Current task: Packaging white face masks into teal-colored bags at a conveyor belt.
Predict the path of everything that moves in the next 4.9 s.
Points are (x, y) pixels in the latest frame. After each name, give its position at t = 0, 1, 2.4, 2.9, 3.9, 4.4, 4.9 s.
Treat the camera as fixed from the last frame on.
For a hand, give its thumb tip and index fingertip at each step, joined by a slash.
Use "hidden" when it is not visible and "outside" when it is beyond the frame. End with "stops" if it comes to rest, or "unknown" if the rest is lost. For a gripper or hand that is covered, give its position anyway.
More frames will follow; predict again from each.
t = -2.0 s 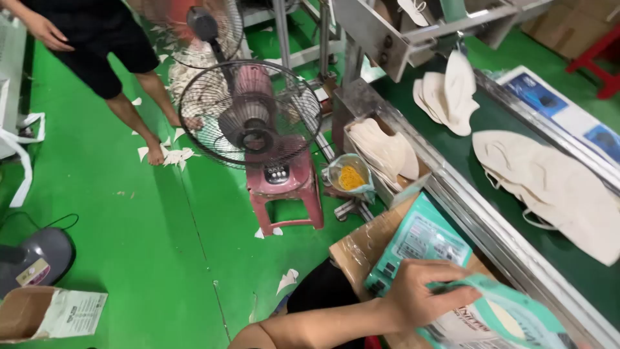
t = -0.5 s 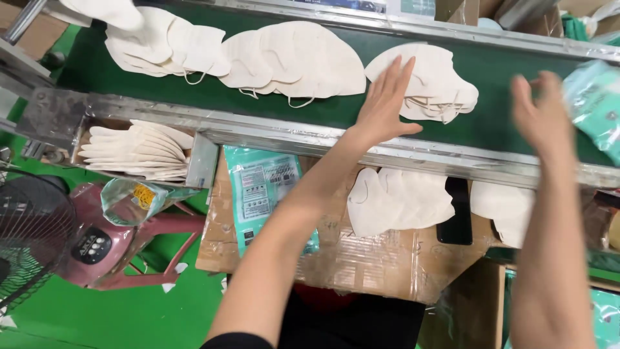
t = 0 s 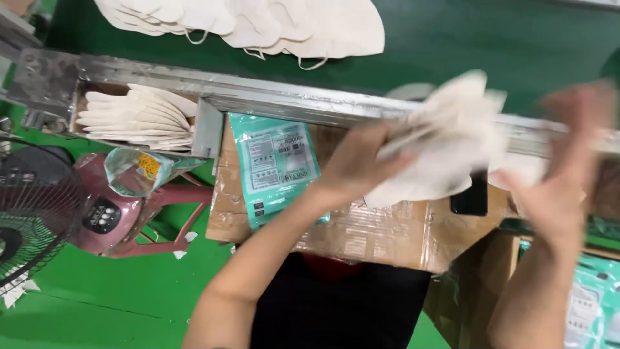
stack of white face masks: (448, 131) (410, 181) stops
stack of white face masks: (305, 26) (403, 26) (443, 32) (451, 16) outside (456, 59) (151, 8)
left hand: (412, 151)/(407, 123) (362, 78)/(360, 31) (410, 87)/(427, 40) (425, 75)/(412, 1) (451, 34)/outside (435, 89)/(433, 41) (172, 120)/(149, 102)
right hand: (480, 166)/(535, 96) (472, 43)/(494, 29) (499, 35)/(513, 28) outside (507, 22)/outside (471, 90)/(463, 81) (190, 42)/(181, 3)

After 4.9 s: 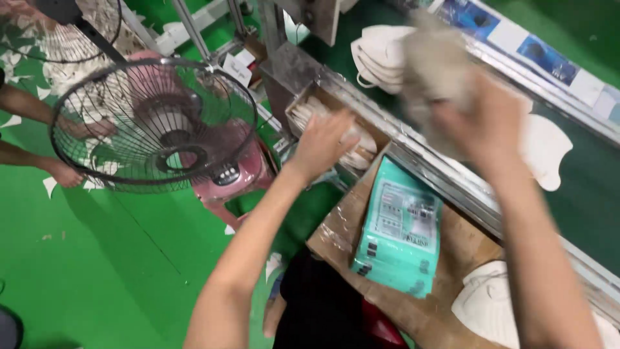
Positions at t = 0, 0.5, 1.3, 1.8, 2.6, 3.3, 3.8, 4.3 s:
stack of white face masks: (436, 80) (355, 142) (354, 134) stops
stack of white face masks: (474, 110) (474, 110) (523, 155) (587, 200) outside outside (583, 210) (445, 273)
single white face mask: (544, 148) (544, 148) outside hidden hidden hidden hidden hidden
left hand: (357, 145)/(349, 123) (326, 120)/(327, 98) (531, 183)/(542, 133) (548, 191)/(557, 166) outside (595, 227)/(618, 156) (544, 218)/(557, 176) (389, 248)/(399, 243)
right hand: (438, 111)/(453, 85) (323, 128)/(323, 116) outside (604, 215)/outside outside (616, 216)/outside (618, 233)/(617, 224) (466, 279)/(464, 268)

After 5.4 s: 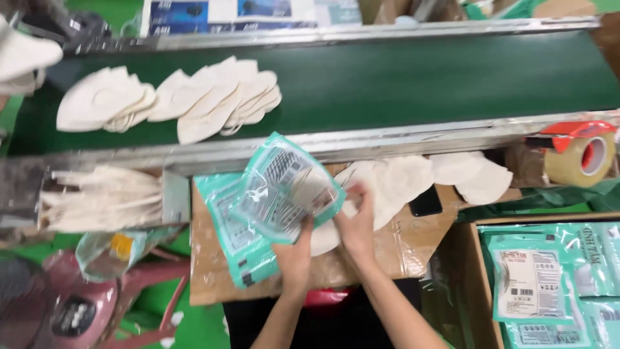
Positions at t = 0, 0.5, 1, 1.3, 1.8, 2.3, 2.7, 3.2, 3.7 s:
stack of white face masks: (308, 191) (316, 203) (342, 248) (342, 249) hidden hidden hidden hidden hidden
teal mask bag: (288, 189) (318, 202) (348, 244) (339, 243) (451, 126) (537, 50) stops
stack of white face masks: (218, 99) (218, 99) (218, 99) (218, 99) (218, 99) (312, 79) (347, 91) (344, 98) (329, 115)
left hand: (307, 218)/(294, 206) (326, 257)/(322, 238) unknown
right hand: (326, 208)/(341, 189) (353, 231)/(351, 208) (381, 210)/(380, 212) (371, 214)/(374, 215) (407, 152)/(419, 145) (357, 61)/(361, 47) (355, 102)/(369, 50) (342, 117)/(370, 52) (362, 102)/(362, 95)

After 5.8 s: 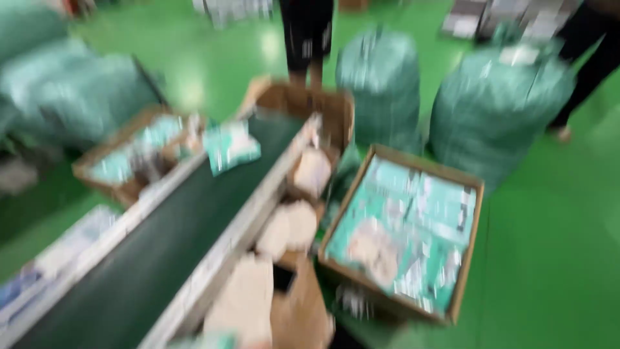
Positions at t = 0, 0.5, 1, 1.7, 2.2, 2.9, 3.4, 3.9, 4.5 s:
teal mask bag: hidden outside outside (205, 201) (228, 175) (249, 153) stops
stack of white face masks: outside outside outside (117, 285) (106, 235) (145, 254) outside outside (256, 310)

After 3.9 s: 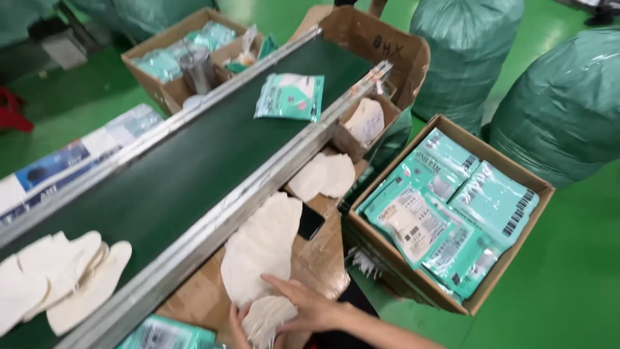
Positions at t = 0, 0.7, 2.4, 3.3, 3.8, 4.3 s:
stack of white face masks: (268, 320) (241, 282) hidden hidden (338, 299) (334, 337)
teal mask bag: (165, 335) outside (239, 274) (343, 268) (314, 275) (343, 299)
left hand: (273, 326)/(229, 311) outside (298, 296)/(303, 286) (353, 261)/(354, 239) (251, 273)/(258, 257) (309, 290)/(305, 284)
right hand: (283, 344)/(267, 279) (281, 252)/(276, 242) (253, 273)/(254, 249) (367, 272)/(364, 261) (354, 257)/(357, 237) (361, 251)/(363, 248)

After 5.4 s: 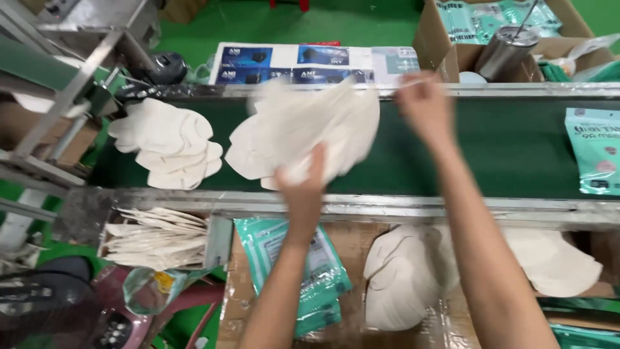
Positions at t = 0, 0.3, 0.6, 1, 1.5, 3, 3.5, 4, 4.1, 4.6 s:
stack of white face masks: (318, 128) (275, 216) (332, 235) (397, 254) (416, 328) hidden (404, 270) (388, 255) (383, 239) hidden
small bunch of white face masks: hidden (327, 120) (403, 97) hidden hidden hidden hidden hidden hidden hidden
teal mask bag: (295, 267) (295, 267) (295, 267) (295, 267) (295, 267) hidden (414, 252) (387, 254) (385, 242) (449, 335)
left hand: (322, 158)/(306, 142) (271, 236)/(252, 214) (316, 246)/(308, 221) (380, 277)/(362, 235) outside/(395, 287) unknown
right hand: (394, 92)/(395, 86) (331, 124)/(349, 103) (406, 109)/(404, 104) (464, 294)/(496, 242) outside/(449, 292) unknown

